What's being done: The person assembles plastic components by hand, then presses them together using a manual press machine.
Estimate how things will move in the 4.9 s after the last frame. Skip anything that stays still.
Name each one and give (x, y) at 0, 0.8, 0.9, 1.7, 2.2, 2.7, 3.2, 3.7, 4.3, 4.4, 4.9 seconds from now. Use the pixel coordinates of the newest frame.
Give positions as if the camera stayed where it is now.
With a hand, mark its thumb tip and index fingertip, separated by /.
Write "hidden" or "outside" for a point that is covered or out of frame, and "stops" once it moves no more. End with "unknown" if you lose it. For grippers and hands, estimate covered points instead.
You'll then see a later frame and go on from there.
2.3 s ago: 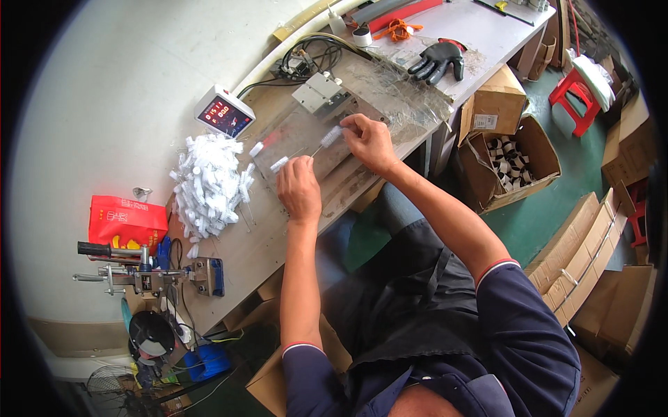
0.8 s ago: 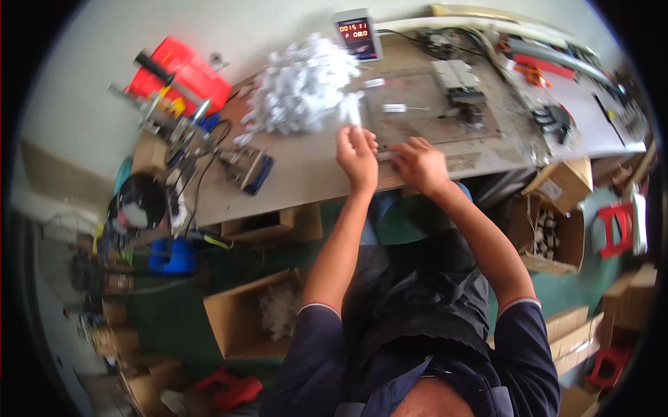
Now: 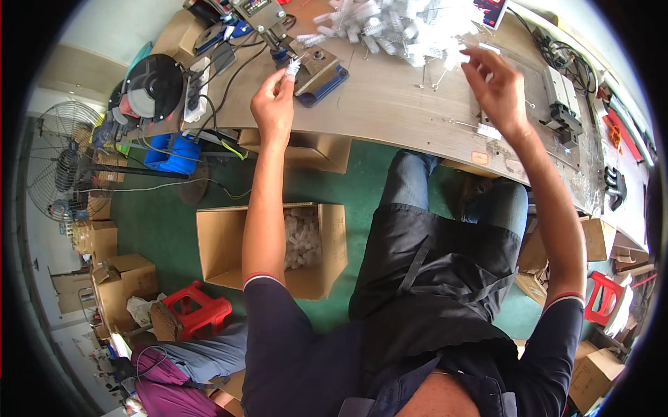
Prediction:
small white bristle brush with wire stem: (293, 68) (300, 61) (299, 62) (300, 62) (300, 62) (299, 65) (296, 66) (293, 67) (283, 67) (269, 79) (278, 224)
manual press lever with black grip: hidden hidden hidden outside (362, 18) outside (360, 30) (353, 35) (349, 25) outside outside
left hand: (289, 77)/(287, 73) (296, 69)/(297, 58) (295, 71)/(295, 60) (296, 70)/(298, 62) (295, 71)/(296, 65) (295, 70)/(296, 67) (292, 72)/(291, 68) (289, 70)/(288, 67) (280, 73)/(279, 68) (268, 86)/(266, 81) (277, 231)/(267, 221)

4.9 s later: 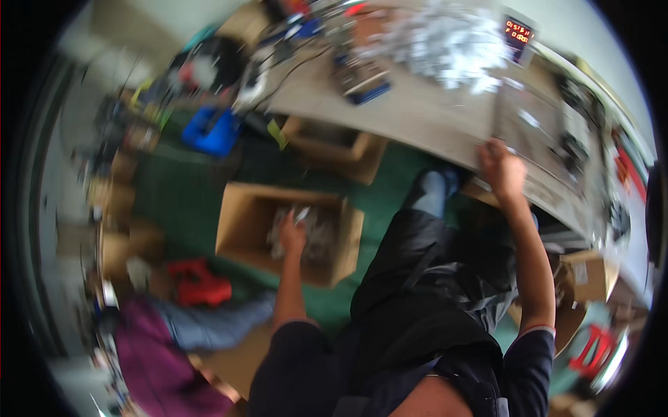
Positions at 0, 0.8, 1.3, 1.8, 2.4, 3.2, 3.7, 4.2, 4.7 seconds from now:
small white bristle brush with wire stem: (511, 150) (522, 150) (533, 162) (568, 175) (567, 165) (571, 166) (570, 167) (568, 156) (561, 170)
left hand: (300, 221)/(292, 210) (338, 256)/(339, 253) (347, 217)/(348, 211) (443, 206)/(447, 204) (440, 205)/(445, 203) (441, 206)/(445, 203) (515, 182)/(521, 178) (546, 151)/(546, 147) (532, 165)/(528, 168)
right hand: (482, 147)/(491, 147) (521, 160)/(523, 157) (531, 177)/(532, 179) (564, 187)/(561, 192) (565, 176)/(563, 180) (568, 172)/(565, 178) (568, 175)/(564, 182) (566, 171)/(562, 176) (564, 170)/(561, 164)

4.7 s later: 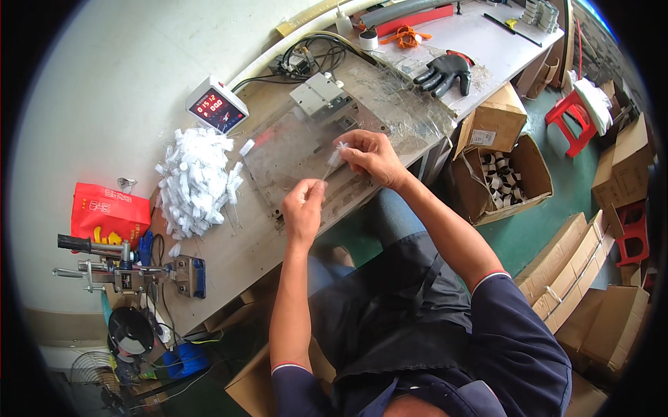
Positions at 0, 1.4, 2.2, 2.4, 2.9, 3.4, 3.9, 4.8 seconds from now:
small white bristle brush with wire stem: (337, 156) (198, 283) (183, 273) (182, 273) (182, 274) (182, 275) (183, 280) (229, 333)
manual press lever with black grip: (74, 243) hidden hidden hidden (141, 260) (166, 256) (174, 255) (147, 249)
left hand: (320, 184)/(323, 187) (201, 290)/(206, 289) (183, 280)/(184, 275) (183, 280)/(184, 275) (181, 281)/(185, 275) (183, 283)/(183, 276) (183, 285)/(184, 278) (231, 339)/(229, 335)
right hand: (342, 148)/(339, 144) (271, 165)/(281, 171) unknown

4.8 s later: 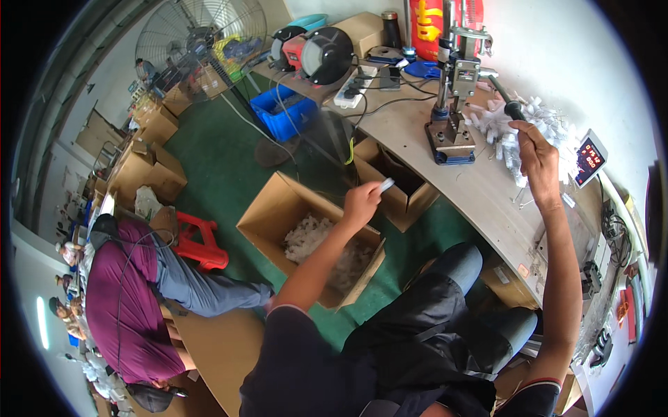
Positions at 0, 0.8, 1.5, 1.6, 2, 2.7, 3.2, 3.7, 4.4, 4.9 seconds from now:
manual press lever with black grip: (518, 117) (502, 23) hidden hidden hidden hidden hidden hidden hidden hidden
open cardboard box of white brushes: (311, 240) (311, 240) (296, 211) (301, 209) (313, 210) stops
left hand: (379, 189)/(382, 185) (311, 281)/(289, 278) (294, 254)/(292, 256) (297, 250)/(294, 253) (303, 267)/(309, 270) (398, 299)/(396, 298) (422, 304)/(423, 302) (410, 290)/(407, 292) (419, 284)/(413, 289) (418, 279)/(417, 281)
right hand: (524, 134)/(513, 128) (466, 208)/(466, 186) (459, 209)/(457, 183) (462, 210)/(461, 185) (452, 207)/(456, 186) (478, 227)/(467, 197) (483, 227)/(474, 202) (474, 211)/(458, 183) stops

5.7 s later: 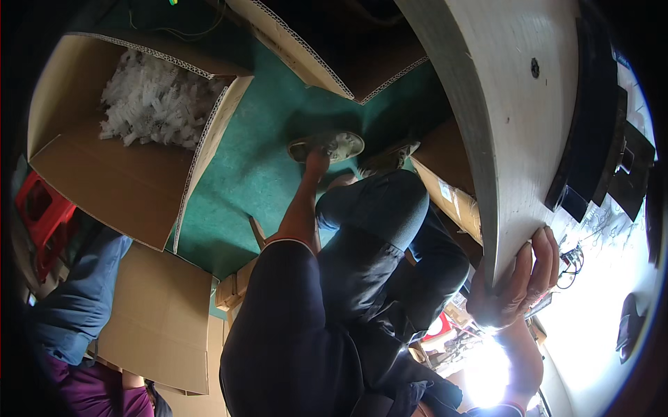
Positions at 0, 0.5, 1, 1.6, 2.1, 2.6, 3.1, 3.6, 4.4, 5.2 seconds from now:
camouflage canvas shoe: (327, 147) (330, 147) (348, 146) (345, 140) (351, 126) (357, 140) (330, 162) hidden hidden hidden
left hand: (334, 152)/(327, 144) (329, 148)/(327, 145) (341, 155)/(340, 151) (353, 154)/(351, 149) (353, 125)/(353, 127) (353, 143)/(356, 142) (341, 154)/(345, 152) (324, 161)/(320, 162) (238, 219)/(238, 212) (318, 253)/(314, 244)
right hand: (491, 254)/(524, 243) (484, 253)/(523, 246) (479, 248)/(522, 247) (479, 248)/(524, 252) (479, 242)/(523, 247) (493, 246)/(518, 236) (491, 260)/(522, 248) (494, 251)/(523, 223) (496, 226)/(530, 215) (472, 285)/(495, 262)

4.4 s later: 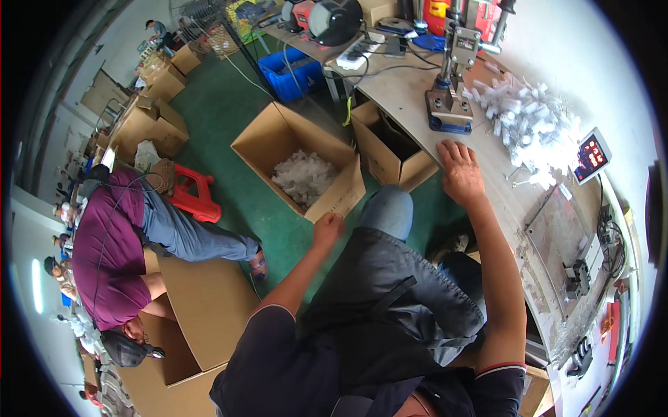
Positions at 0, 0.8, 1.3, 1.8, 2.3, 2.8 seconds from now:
left hand: (343, 217)/(343, 220) (380, 229)/(379, 230) (358, 242)/(358, 247) (308, 233)/(310, 240) (276, 263)/(281, 268) (236, 231)/(244, 238)
right hand: (452, 172)/(444, 146) (466, 220)/(458, 184) (470, 220)/(458, 186) (442, 211)/(455, 193) (422, 207)/(423, 213) (397, 186)/(397, 192)

